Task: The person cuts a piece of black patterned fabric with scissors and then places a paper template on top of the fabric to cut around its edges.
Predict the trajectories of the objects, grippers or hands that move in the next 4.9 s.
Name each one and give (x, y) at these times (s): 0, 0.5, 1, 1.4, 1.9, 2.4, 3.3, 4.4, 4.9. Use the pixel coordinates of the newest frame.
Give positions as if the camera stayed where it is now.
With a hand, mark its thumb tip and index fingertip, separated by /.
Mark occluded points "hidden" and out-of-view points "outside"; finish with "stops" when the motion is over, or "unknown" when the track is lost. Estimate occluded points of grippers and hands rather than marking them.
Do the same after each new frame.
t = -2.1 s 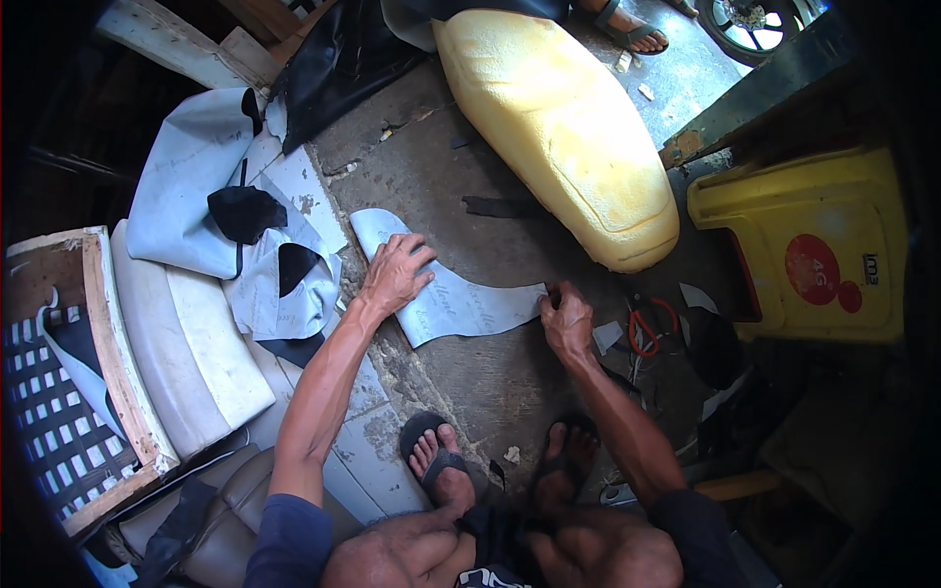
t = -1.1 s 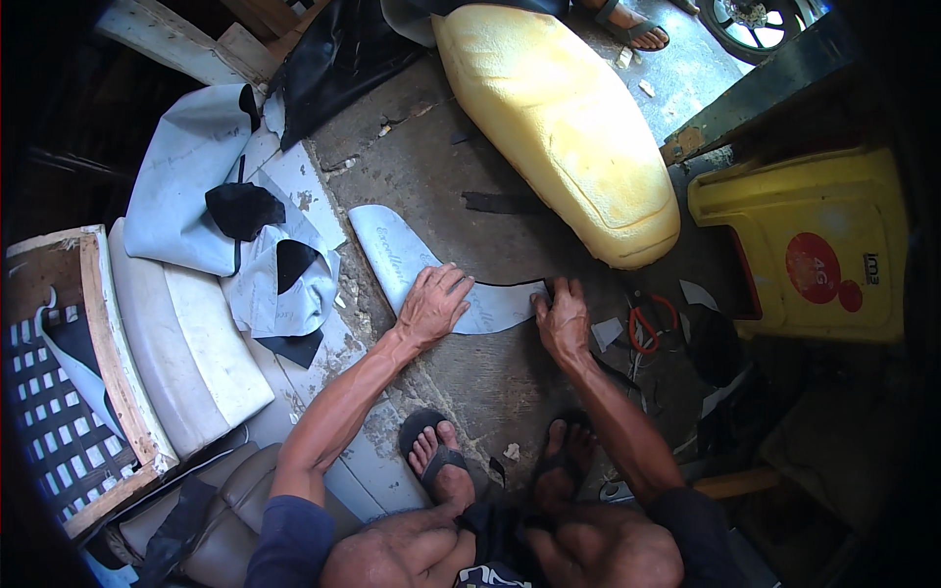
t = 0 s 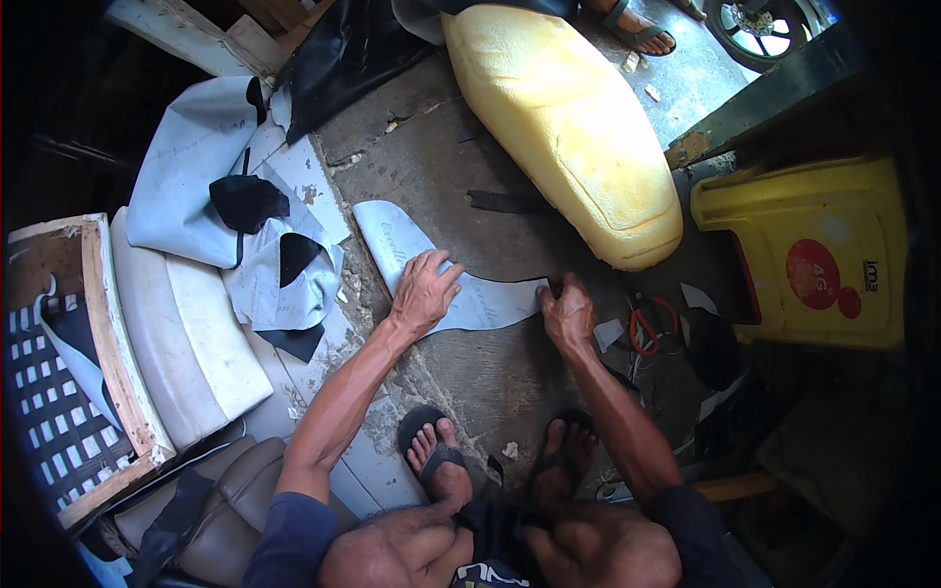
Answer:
curved grey-backed fabric piece: (453, 295) (453, 295) (452, 298) (467, 318) (464, 306) stops
orange-handled scissors: (640, 310) (640, 310) (640, 310) (640, 310) (640, 310) (640, 310) (640, 310) (551, 377) (541, 381)
left hand: (457, 289)/(460, 267) (454, 277)/(459, 260) (449, 282)/(443, 270) (448, 330)/(439, 319) (437, 321)/(434, 321) (433, 320)/(428, 320) (493, 340)/(495, 330) (506, 341)/(508, 332) (502, 332)/(499, 327)
right hand: (544, 288)/(557, 282) (548, 283)/(553, 283) (547, 269)/(553, 266) (482, 211)/(485, 209) (511, 307)/(512, 286) (494, 354)/(490, 328) (604, 338)/(613, 309) (547, 396)/(570, 385) (537, 401)/(560, 393)

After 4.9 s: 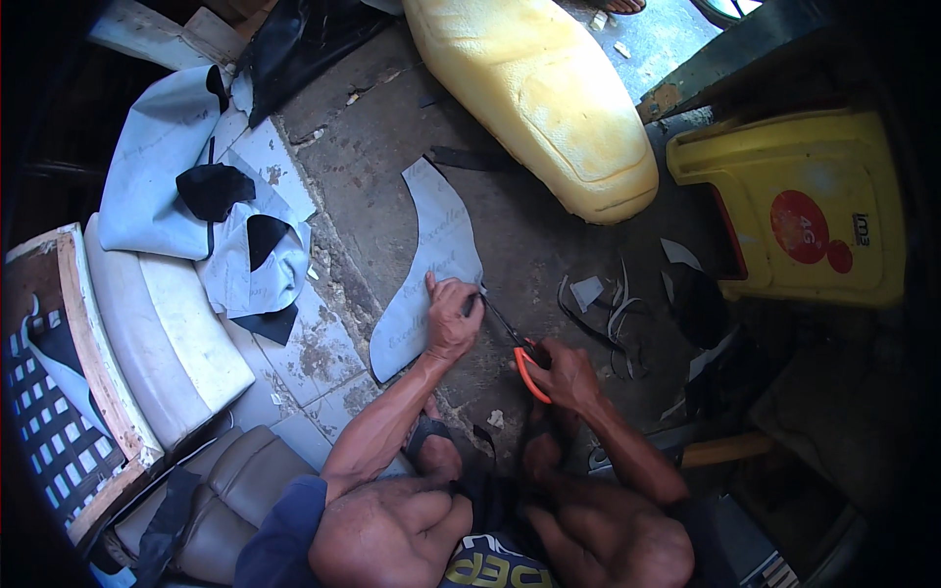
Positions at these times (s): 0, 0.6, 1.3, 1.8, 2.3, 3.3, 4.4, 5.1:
orange-handled scissors: (519, 344) (521, 338) (516, 325) (518, 327) (504, 317) (488, 311) (483, 301) (476, 286)
left hand: (477, 297)/(474, 293) (486, 301)/(486, 294) (488, 304)/(488, 295) (487, 301)/(486, 294) (480, 293)/(479, 288) (457, 276)/(454, 275) (449, 275)/(445, 272) (440, 272)/(437, 271)
right hand: (518, 366)/(541, 356) (510, 354)/(541, 348) (509, 340)/(537, 336) (507, 340)/(534, 340) (492, 328)/(521, 335) (474, 319)/(502, 336) (469, 307)/(496, 329) (462, 288)/(483, 310)

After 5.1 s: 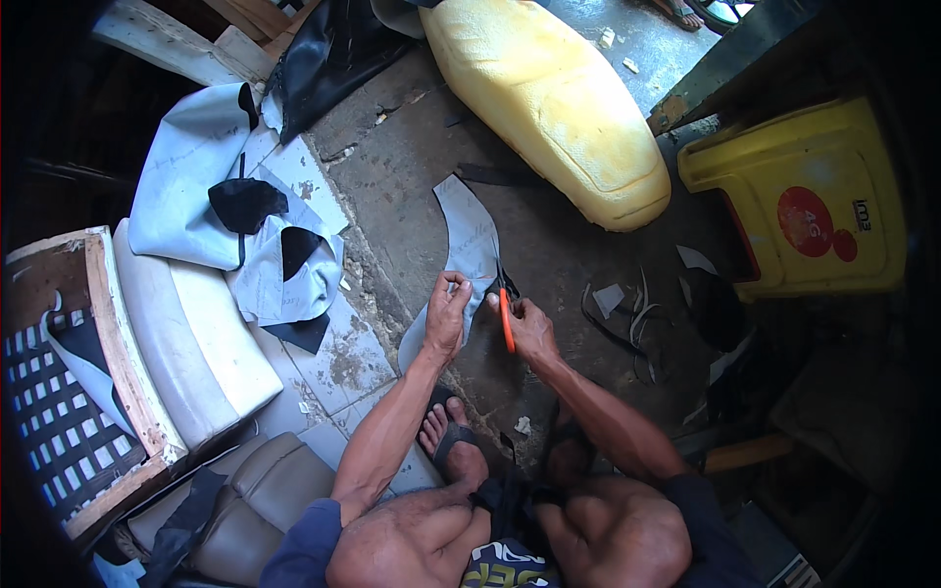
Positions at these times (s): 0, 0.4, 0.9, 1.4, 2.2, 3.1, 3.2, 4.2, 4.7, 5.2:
orange-handled scissors: (504, 294) (503, 292) (508, 291) (500, 276) (501, 267) (494, 249) (494, 246) (486, 226) (484, 222) (484, 215)
left hand: (469, 282)/(466, 281) (469, 283)/(466, 281) (465, 281)/(461, 280) (455, 280)/(452, 276) (442, 277)/(441, 275) stops
right hand: (491, 297)/(510, 320) (490, 295)/(512, 318) (494, 296)/(515, 318) (486, 282)/(511, 303) (487, 276)/(518, 292) (485, 256)/(513, 278) (483, 253)/(511, 279) (475, 236)/(508, 256) (474, 232)/(508, 247) (473, 224)/(507, 241)

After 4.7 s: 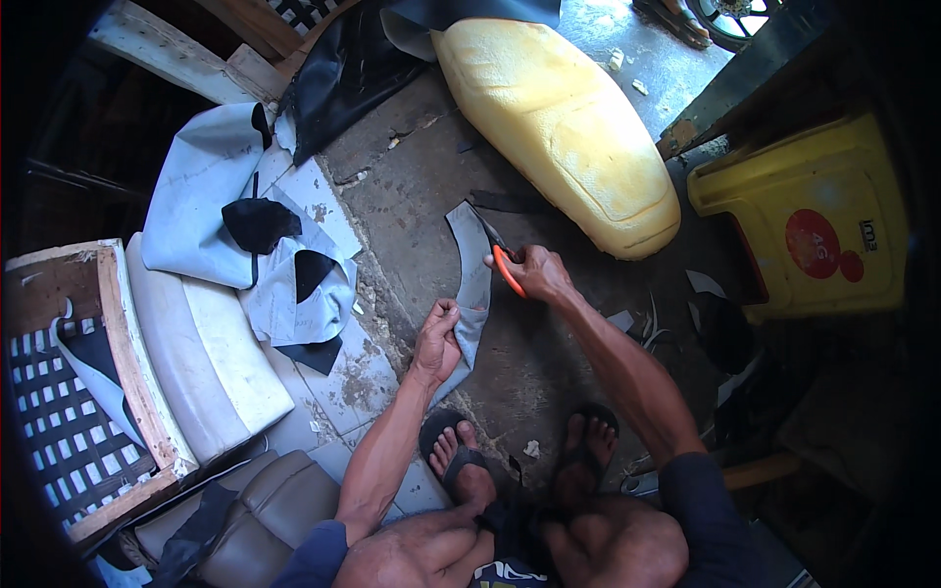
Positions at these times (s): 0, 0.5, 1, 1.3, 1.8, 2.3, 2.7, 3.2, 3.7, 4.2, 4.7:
orange-handled scissors: (497, 248) (497, 242) (500, 241) (533, 308) (555, 337) (562, 376) (559, 378) (557, 375) (552, 365) stops
left hand: (455, 310)/(455, 306) (456, 309)/(456, 305) (457, 310)/(456, 305) (443, 306)/(443, 303) (498, 316)/(496, 312) (529, 338)/(524, 331) stops
right hand: (487, 260)/(521, 273) (486, 251)/(519, 267) (492, 250)/(528, 268) (529, 308)/(549, 321) (546, 347)/(566, 364) (554, 388)/(577, 398) (552, 393)/(579, 398) (549, 389)/(575, 388) (545, 380)/(571, 377) stops

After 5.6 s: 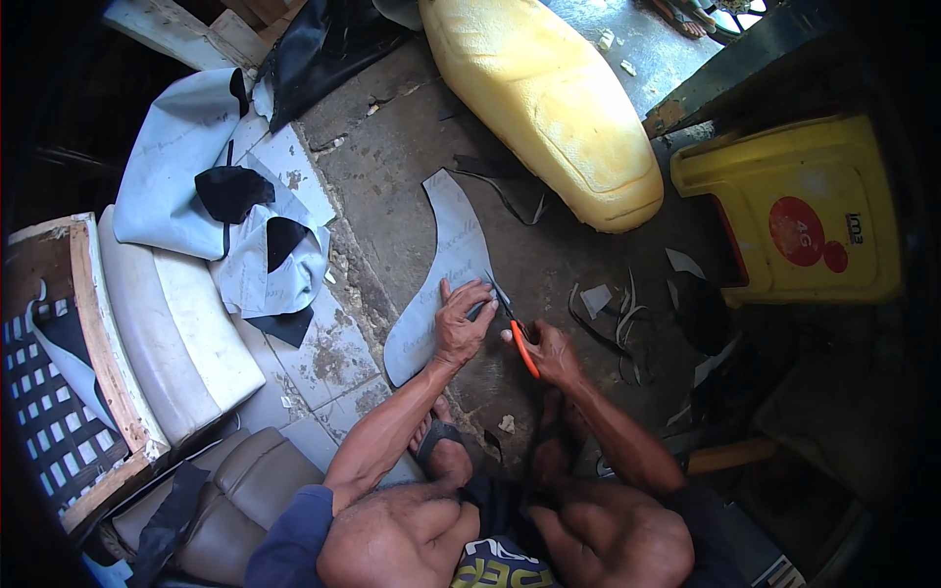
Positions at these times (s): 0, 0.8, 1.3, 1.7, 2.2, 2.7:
orange-handled scissors: (515, 323) (498, 310) (487, 297) (486, 289) (485, 275) (484, 266)
left hand: (492, 304)/(490, 298) (469, 287)/(462, 281) (456, 282)/(450, 279) (447, 279)/(441, 275) (438, 278)/(433, 274) (435, 279)/(430, 274)
right hand: (503, 335)/(531, 343) (485, 317)/(511, 335) (475, 304)/(499, 328) (474, 296)/(496, 321) (473, 281)/(494, 306) (471, 271)/(493, 298)

